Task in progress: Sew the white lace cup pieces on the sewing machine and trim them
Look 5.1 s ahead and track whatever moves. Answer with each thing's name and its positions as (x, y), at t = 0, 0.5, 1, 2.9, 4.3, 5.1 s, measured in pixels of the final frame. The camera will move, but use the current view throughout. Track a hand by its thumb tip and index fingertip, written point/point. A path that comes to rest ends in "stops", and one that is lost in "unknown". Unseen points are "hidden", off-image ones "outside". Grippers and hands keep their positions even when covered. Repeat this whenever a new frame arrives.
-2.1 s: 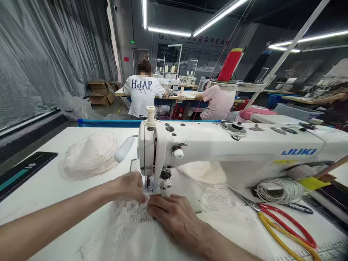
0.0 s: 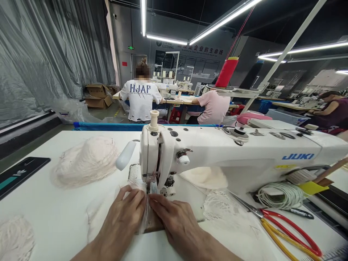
white lace cup piece with mesh lining: (130, 210) (119, 202) hidden hidden hidden hidden
white lace cup piece with mesh lining: (223, 213) (223, 213) (223, 213) outside hidden hidden
left hand: (139, 200)/(150, 205) (136, 199)/(141, 203) unknown

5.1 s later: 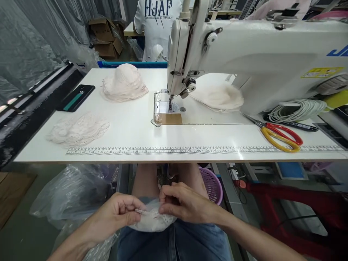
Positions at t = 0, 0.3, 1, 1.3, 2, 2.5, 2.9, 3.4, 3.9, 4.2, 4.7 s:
white lace cup piece with mesh lining: (152, 217) (151, 219) (157, 215) (158, 214) (155, 214) (150, 217) (148, 214) (153, 218) (152, 220) (154, 221) (161, 221)
left hand: (147, 213)/(151, 211) (148, 213)/(152, 213) (155, 216)/(152, 219) (154, 217)/(150, 219) (155, 212)/(153, 217) (149, 214)/(141, 218) (145, 206)/(136, 212) (148, 209)/(138, 214) (152, 211)/(142, 217) (154, 215)/(145, 218) (152, 214)/(144, 220)
right hand: (160, 212)/(164, 210) (161, 241)/(149, 200) (161, 219)/(161, 216) (165, 214)/(162, 213) (170, 214)/(170, 213) (172, 222)/(166, 200) (161, 216)/(168, 208) (166, 225)/(170, 214) (167, 210)/(173, 208) (169, 240)/(155, 201) (175, 227)/(170, 225)

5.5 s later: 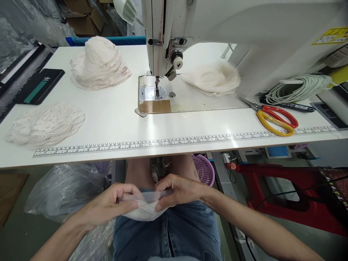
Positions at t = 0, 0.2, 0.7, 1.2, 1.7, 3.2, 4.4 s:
white lace cup piece with mesh lining: (145, 207) (148, 206) (154, 208) (156, 205) (159, 202) (160, 211) (162, 212)
left hand: (142, 203)/(142, 207) (146, 212)/(144, 210) (150, 213)/(147, 214) (154, 207)/(155, 206) (158, 206)/(156, 200) (159, 209)/(157, 222) (160, 210)/(160, 219)
right hand: (158, 214)/(154, 210) (161, 213)/(158, 210) (168, 215)/(165, 210) (160, 215)/(165, 209) (162, 211)/(169, 206) (166, 226)/(170, 216) (160, 222)/(164, 214)

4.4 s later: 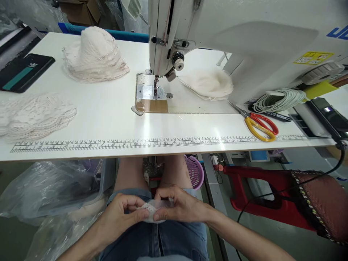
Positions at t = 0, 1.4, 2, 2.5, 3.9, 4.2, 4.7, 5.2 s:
white lace cup piece with mesh lining: (155, 211) (158, 216) (164, 205) (156, 208) (155, 211) stops
scissors with red and yellow handles: (255, 123) (255, 123) (258, 120) (262, 159) (192, 208) stops
left hand: (153, 209)/(152, 218) (160, 208)/(152, 217) (169, 200)/(162, 204) (161, 203)/(158, 206) (155, 205)/(154, 213) (155, 205)/(155, 213) (155, 203)/(153, 212) (158, 203)/(153, 215)
right hand: (152, 221)/(157, 213) (157, 211)/(159, 212) (260, 126)/(257, 123) (266, 174)/(262, 156) (207, 218)/(189, 202) (206, 217)/(188, 201) (204, 216)/(188, 201) (202, 216)/(188, 200)

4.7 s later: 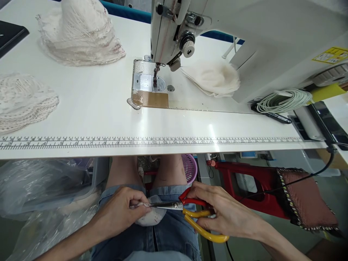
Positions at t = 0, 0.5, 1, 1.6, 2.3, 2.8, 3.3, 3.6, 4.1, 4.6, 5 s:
right hand: (201, 218)/(185, 203) (199, 218)/(185, 202) (201, 217)/(185, 203) (201, 217)/(186, 203) (200, 217)/(185, 203) (201, 218)/(184, 204) (199, 219)/(184, 203) (199, 219)/(184, 203) (198, 219)/(183, 203) stops

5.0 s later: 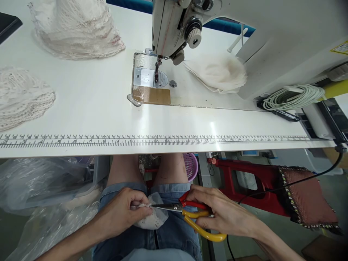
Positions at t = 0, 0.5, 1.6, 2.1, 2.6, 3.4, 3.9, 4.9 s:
scissors with red and yellow handles: (187, 210) (186, 211) (186, 212) (185, 210) (182, 213) (185, 208) (188, 219) (189, 211)
left hand: (154, 207)/(147, 218) (154, 208)/(146, 218) (154, 210)/(148, 218) (154, 210)/(148, 216) (155, 217)/(149, 221) (155, 217)/(157, 196) (154, 218)/(152, 222) (154, 216)/(152, 220)
right hand: (199, 219)/(185, 204) (199, 220)/(184, 203) (196, 221)/(183, 205) (197, 223)/(182, 203) (193, 224)/(179, 206) (191, 221)/(182, 202) (200, 230)/(185, 209) (195, 223)/(188, 206)

